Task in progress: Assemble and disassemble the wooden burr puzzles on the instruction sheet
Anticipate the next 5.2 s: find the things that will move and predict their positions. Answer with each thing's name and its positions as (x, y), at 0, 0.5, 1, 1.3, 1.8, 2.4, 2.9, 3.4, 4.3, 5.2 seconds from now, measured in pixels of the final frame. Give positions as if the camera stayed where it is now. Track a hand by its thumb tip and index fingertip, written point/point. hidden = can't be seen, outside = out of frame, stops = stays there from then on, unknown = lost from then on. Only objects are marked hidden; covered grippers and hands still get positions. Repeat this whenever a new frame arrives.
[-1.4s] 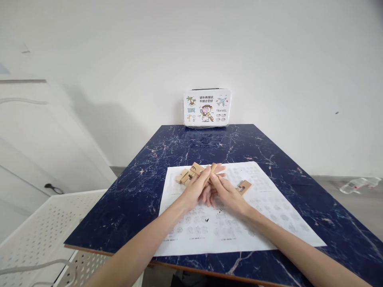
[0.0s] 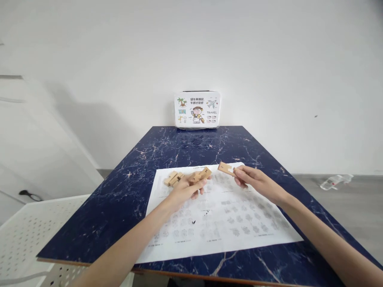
flat-slat wooden cross puzzle: (202, 175) (202, 178) (205, 180) (204, 178) (210, 179) (205, 181) (206, 188) (206, 192) (207, 187) (207, 187)
flat slotted wooden piece: (228, 170) (216, 164) (221, 163) (226, 162) (239, 159) (230, 167) (226, 173) (221, 184) (218, 183) (212, 188)
left hand: (210, 181)/(212, 178) (211, 183)/(210, 173) (209, 182)/(210, 171) (209, 180)/(209, 170) (212, 185)/(211, 169) (217, 190)/(208, 171) (217, 190)/(210, 177) (199, 167)/(208, 175) (208, 175)/(204, 179) (209, 171)/(210, 180)
right hand: (236, 173)/(239, 183) (220, 169)/(213, 170) (221, 169)/(215, 173) (222, 170)/(216, 171) (223, 169)/(220, 171) (219, 172)/(214, 175) (220, 175)/(216, 179) (213, 185)/(210, 187) (215, 181)/(212, 183) (212, 185)/(210, 188)

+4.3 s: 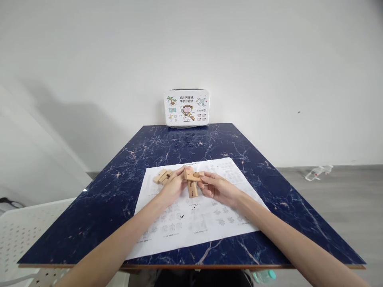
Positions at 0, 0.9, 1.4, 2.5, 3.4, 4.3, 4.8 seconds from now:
flat-slat wooden cross puzzle: (192, 183) (192, 183) (191, 185) (223, 161) stops
flat slotted wooden piece: (193, 177) (189, 179) (186, 184) hidden hidden hidden hidden
pale wooden block burr puzzle: (163, 177) (163, 177) (163, 177) (165, 179) (183, 189) (186, 186) (190, 176)
left hand: (194, 172)/(190, 176) (194, 168)/(195, 176) (191, 167)/(196, 175) (173, 185)/(169, 168) (179, 195)/(180, 185) (172, 178)/(173, 172) (170, 174)/(174, 175)
right hand: (201, 177)/(199, 179) (197, 181)/(197, 184) (197, 185)/(198, 192) (212, 162)/(215, 169) (192, 198)/(189, 185) (193, 187)/(198, 186) (198, 177)/(202, 178)

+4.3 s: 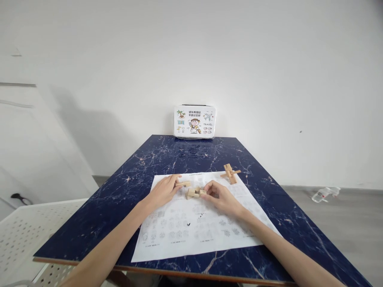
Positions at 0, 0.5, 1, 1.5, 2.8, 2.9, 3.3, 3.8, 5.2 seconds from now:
pale wooden block burr puzzle: (195, 193) (200, 183) (200, 182) (201, 182) (200, 209) (202, 210) (206, 201) (200, 200) (199, 205)
pale notched wooden block: (184, 184) (185, 184) (191, 184) stops
left hand: (181, 185)/(182, 179) (180, 181)/(182, 182) (184, 185)/(183, 184) (191, 190)/(185, 193) (193, 185)/(197, 189) (192, 185)/(198, 187) (192, 183)/(188, 194) (197, 190)/(198, 203) (203, 203)/(202, 209)
right hand: (201, 195)/(206, 194) (207, 185)/(210, 186) (207, 184)/(210, 187) (208, 183)/(211, 186) (207, 204)/(201, 205) (208, 201)/(203, 203) (212, 193)/(206, 197) (207, 190)/(205, 195) (200, 197)/(204, 199)

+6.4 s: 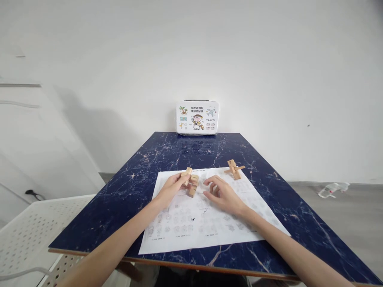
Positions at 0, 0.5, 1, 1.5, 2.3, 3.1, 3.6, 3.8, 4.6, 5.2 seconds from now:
pale wooden block burr puzzle: (190, 181) (188, 180) (187, 178) (196, 183) (201, 186) (201, 188) (201, 189) (201, 190) stops
pale notched wooden block: (194, 178) (194, 178) (199, 184) (205, 182) (207, 185) hidden hidden hidden hidden hidden
left hand: (191, 174)/(194, 178) (190, 170)/(193, 180) (191, 173)/(191, 184) (197, 182)/(197, 179) (200, 183)/(203, 177) (207, 199)/(204, 181) (208, 200)/(204, 179) (209, 200)/(205, 178) (209, 202)/(208, 180) (208, 206)/(209, 181)
right hand: (206, 192)/(204, 186) (197, 204)/(191, 190) (208, 187)/(205, 186) (207, 184)/(206, 181) (207, 190)/(206, 187) (210, 190)/(206, 185) (210, 191)/(206, 185) (211, 192)/(207, 185) (212, 186)/(208, 181) (209, 187)/(214, 199)

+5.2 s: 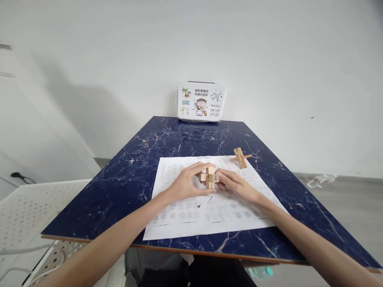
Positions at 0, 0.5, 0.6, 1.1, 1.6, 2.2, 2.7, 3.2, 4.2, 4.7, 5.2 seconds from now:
pale wooden block burr puzzle: (210, 178) (225, 160) stops
left hand: (216, 193)/(217, 168) (208, 176)/(207, 163) (208, 176)/(207, 167) (204, 183)/(206, 185) (198, 179)/(201, 181) (197, 178)/(200, 180) (197, 179)/(200, 180) (198, 180)/(201, 182) stops
right hand: (217, 174)/(221, 186) (226, 158)/(227, 166) (227, 158)/(228, 165) (216, 168)/(223, 176) (217, 169)/(223, 176) (219, 169)/(225, 176) (220, 169)/(225, 176) (233, 159)/(233, 166) (247, 152)/(245, 152) (246, 151)/(247, 154) (245, 153)/(249, 156)

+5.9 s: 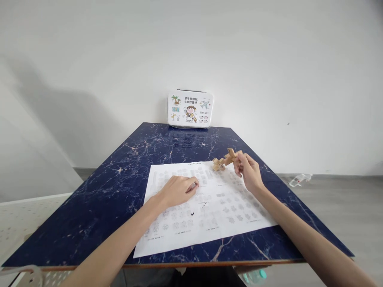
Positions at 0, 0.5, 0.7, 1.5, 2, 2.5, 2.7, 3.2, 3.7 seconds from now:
flat-slat wooden cross puzzle: (232, 158) (205, 182) (202, 185) (197, 182) (197, 183) (196, 184) (197, 185) (199, 185) (201, 183)
left hand: (194, 187)/(197, 190) (207, 202)/(200, 163) (207, 206)/(206, 171) (206, 200)/(200, 171) (205, 200)/(199, 171) (206, 208)/(205, 173) (208, 207)/(208, 181) (205, 188)/(199, 195) (199, 179)/(190, 192)
right hand: (238, 154)/(239, 164) (213, 180)/(220, 189) (209, 185)/(217, 193) (206, 178)/(206, 180) (205, 180)/(208, 181) (203, 181)/(204, 179) (204, 179)/(203, 179) (203, 183)/(202, 180) (209, 181)/(206, 179)

